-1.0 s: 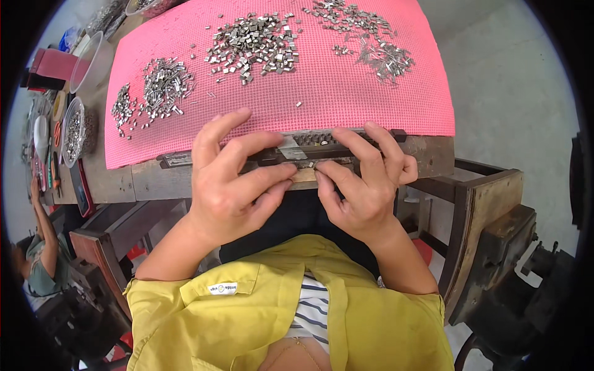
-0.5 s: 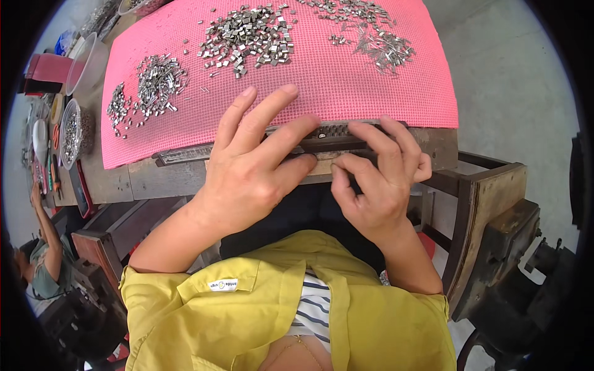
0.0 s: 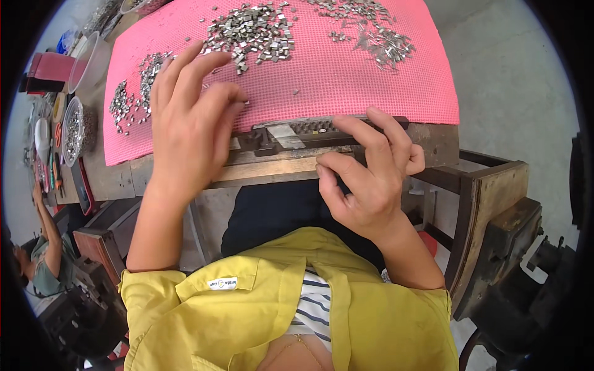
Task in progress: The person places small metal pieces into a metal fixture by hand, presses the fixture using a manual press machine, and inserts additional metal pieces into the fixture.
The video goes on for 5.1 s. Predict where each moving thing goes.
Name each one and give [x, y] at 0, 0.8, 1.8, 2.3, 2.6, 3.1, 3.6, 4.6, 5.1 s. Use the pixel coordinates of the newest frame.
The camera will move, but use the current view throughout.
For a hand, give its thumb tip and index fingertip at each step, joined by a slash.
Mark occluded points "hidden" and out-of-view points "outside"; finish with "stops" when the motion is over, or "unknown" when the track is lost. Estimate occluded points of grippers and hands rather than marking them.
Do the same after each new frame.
small silver metal piece: [247, 103] [240, 105] [362, 134] [321, 132] [307, 137] hidden hidden hidden hidden
left hand: [233, 106]/[234, 99] [226, 107]/[223, 98] [271, 138]/[275, 128] [284, 144]/[295, 131] [287, 138]/[292, 124] [282, 138]/[292, 112] [292, 136]/[300, 104] [168, 120]/[158, 104] [136, 127]/[131, 119]
right hand: [333, 170]/[327, 164] [250, 101]/[254, 103] [359, 131]/[359, 123] [327, 148]/[327, 134] [321, 146]/[319, 131] [319, 145]/[318, 133] [336, 144]/[335, 130] [337, 129]/[326, 120] [173, 116]/[166, 112]

